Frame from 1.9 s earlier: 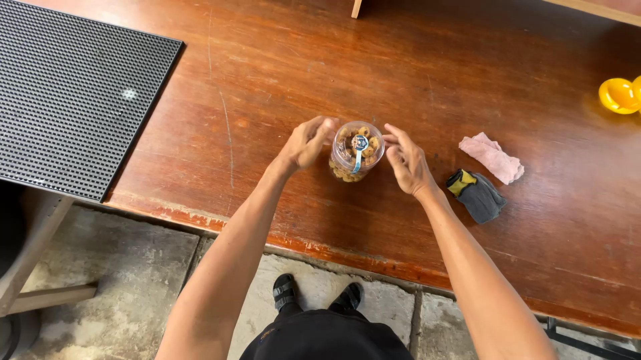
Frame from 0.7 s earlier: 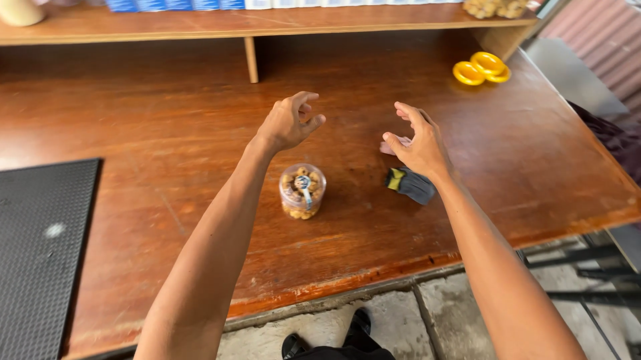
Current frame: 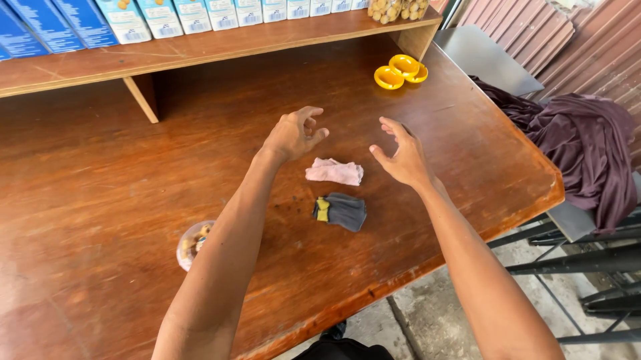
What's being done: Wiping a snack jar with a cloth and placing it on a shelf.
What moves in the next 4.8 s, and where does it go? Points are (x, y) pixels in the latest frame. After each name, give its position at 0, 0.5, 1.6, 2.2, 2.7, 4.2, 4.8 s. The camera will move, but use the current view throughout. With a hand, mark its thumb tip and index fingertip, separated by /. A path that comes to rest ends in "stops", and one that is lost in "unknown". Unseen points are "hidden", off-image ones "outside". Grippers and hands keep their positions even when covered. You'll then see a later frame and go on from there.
pink cloth: (335, 172) (335, 172) (351, 158) (346, 164) (348, 134) (200, 192) (208, 206)
left hand: (325, 134)/(321, 112) (345, 141)/(338, 122) (343, 152)/(338, 150) (342, 169)/(335, 154) (336, 133)/(337, 127) (188, 208)/(186, 182) (193, 222)/(188, 208)
right hand: (373, 149)/(381, 119) (367, 142)/(369, 116) (358, 156)/(363, 154) (352, 169)/(353, 152) (362, 135)/(358, 124) (194, 202)/(191, 193) (190, 239)/(190, 203)

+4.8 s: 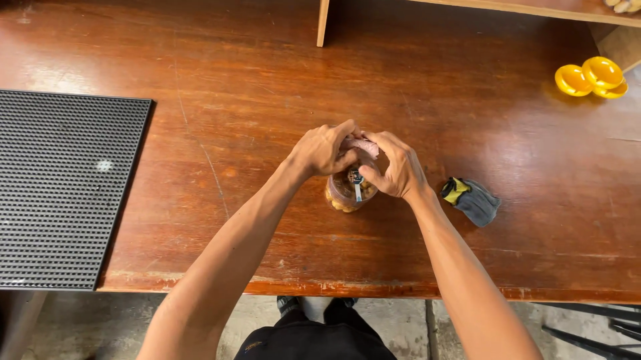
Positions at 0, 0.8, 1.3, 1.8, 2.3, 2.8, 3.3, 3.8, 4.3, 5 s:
clear plastic snack jar: (350, 187) (355, 161) (354, 153) (358, 157) (362, 151) (359, 156) stops
pink cloth: (362, 146) (364, 130) (365, 118) (365, 125) (367, 139) (376, 144) (379, 133) (376, 126) (374, 130) (379, 132)
left hand: (355, 155)/(352, 140) (374, 131)/(373, 118) (366, 122)/(368, 108) (365, 134)/(367, 130) (377, 150)/(373, 144) (380, 147)/(379, 138) (378, 136)/(380, 126) (381, 133)/(378, 124) (378, 135)/(378, 127) (382, 139)/(380, 128)
right hand: (357, 169)/(363, 136) (351, 184)/(374, 112) (344, 170)/(372, 106) (339, 172)/(355, 121) (341, 156)/(355, 126) (341, 168)/(349, 140) (341, 175)/(347, 153) (338, 177)/(355, 144) (338, 165)/(347, 138) (338, 165)/(352, 136)

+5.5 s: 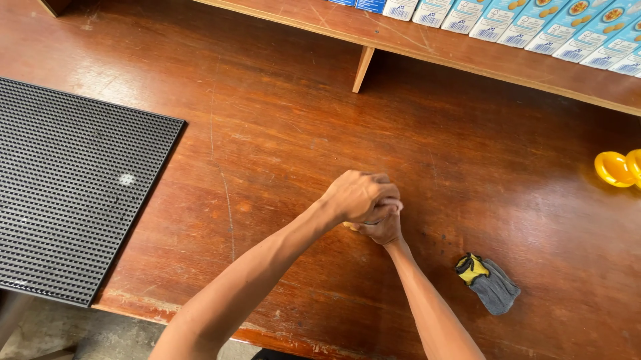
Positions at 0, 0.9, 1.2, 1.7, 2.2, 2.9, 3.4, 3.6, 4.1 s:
pink cloth: (393, 204) (382, 204) (382, 194) (385, 210) (394, 210) (386, 180) (383, 179) (339, 182) (339, 179)
left hand: (394, 209)/(391, 202) (386, 213)/(384, 205) (385, 198)/(379, 197) (388, 218)/(388, 209) (395, 220)/(394, 208) (385, 182)/(381, 179) (383, 179)/(384, 172) (389, 220)/(394, 207) (392, 214)/(397, 200)
right hand: (342, 223)/(367, 201) (349, 222)/(369, 206) (349, 222)/(371, 189) (349, 222)/(368, 197) (349, 221)/(368, 190) (341, 226)/(364, 185) (343, 223)/(364, 190) (341, 224)/(367, 189) (350, 226)/(377, 188)

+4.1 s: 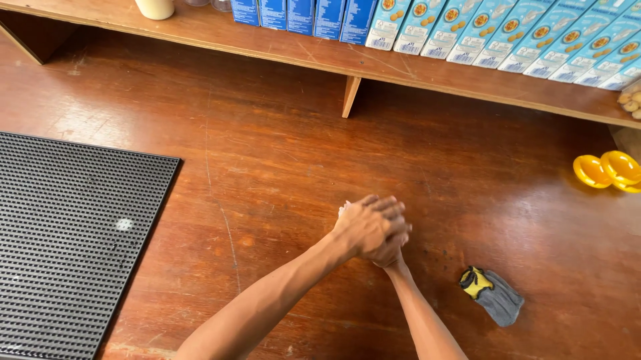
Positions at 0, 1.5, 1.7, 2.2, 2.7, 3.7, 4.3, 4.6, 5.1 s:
clear plastic snack jar: hidden (381, 234) (382, 232) (369, 217) (374, 211) (373, 210) (370, 214) (377, 210) (377, 208)
pink cloth: (345, 210) (403, 214) (400, 202) (357, 179) (376, 187) (373, 190) (365, 188) (377, 204) (376, 210)
left hand: (401, 241)/(404, 226) (405, 220)/(400, 206) (401, 208)/(403, 195) (350, 179)/(357, 164) (375, 195)/(385, 176) (375, 201)/(382, 180) (361, 192)/(367, 169) (383, 217)/(393, 203) (383, 224)/(394, 210)
right hand: (358, 254)/(380, 214) (355, 255)/(381, 208) (355, 252)/(376, 205) (391, 200)/(370, 191) (386, 185)/(370, 188) (381, 187)/(367, 186) (385, 195)/(362, 194) (385, 195)/(370, 187) (393, 203)/(378, 189)

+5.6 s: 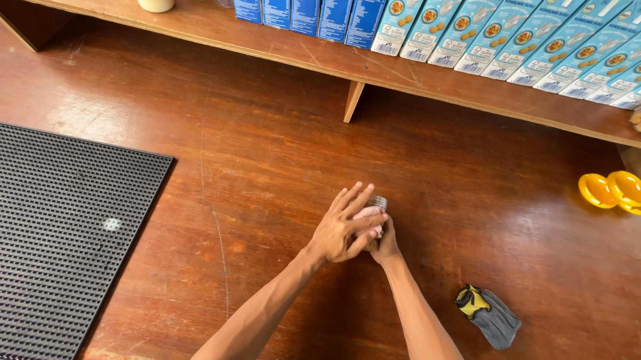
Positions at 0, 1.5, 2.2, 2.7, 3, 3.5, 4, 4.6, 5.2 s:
pink cloth: (369, 218) (359, 194) (359, 192) (358, 192) (369, 218) (368, 226) (357, 198) (351, 202) (348, 194)
left hand: (376, 234)/(387, 219) (363, 202)/(368, 177) (365, 199)/(374, 180) (357, 194)/(363, 174) (375, 229)/(389, 211) (374, 244)/(390, 227) (349, 201)/(357, 176) (351, 207)/(349, 180) (341, 208)/(350, 191)
right hand: (378, 211)/(364, 208) (383, 205)/(361, 198) (378, 205)/(362, 196) (375, 207)/(363, 194) (364, 209)/(353, 195) (384, 206)/(360, 204) (377, 206)/(360, 197) (378, 207)/(364, 197) (383, 201)/(362, 193)

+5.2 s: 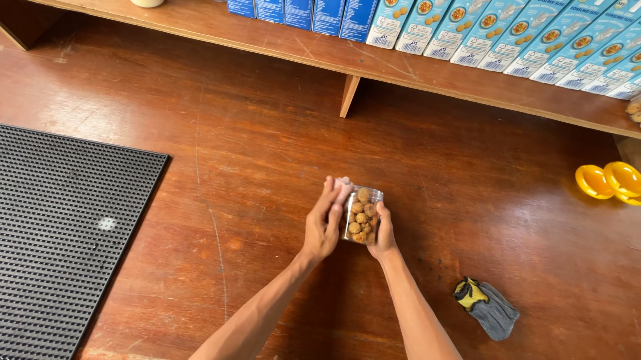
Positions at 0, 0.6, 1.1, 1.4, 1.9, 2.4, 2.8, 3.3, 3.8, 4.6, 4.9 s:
pink cloth: (343, 189) (356, 190) (341, 187) (361, 218) (360, 220) (350, 214) (355, 191) (353, 204) (328, 218) (355, 218) (338, 204)
left hand: (336, 203)/(345, 186) (370, 247)/(353, 187) (364, 235)/(337, 184) (368, 267)/(370, 220) (368, 273)/(373, 222) (378, 268)/(381, 212) (369, 242)/(358, 189) (366, 263)/(367, 208) (370, 279)/(381, 237) (360, 265)/(369, 219) (367, 264)/(374, 210)
right hand: (378, 195)/(357, 187) (385, 206)/(358, 192) (369, 206)/(362, 190) (373, 204)/(362, 196) (376, 205)/(364, 198) (380, 202)/(360, 193) (376, 206)/(360, 194) (373, 204)/(359, 194) (374, 206)/(357, 210) (372, 203)/(359, 196) (364, 202)/(342, 190)

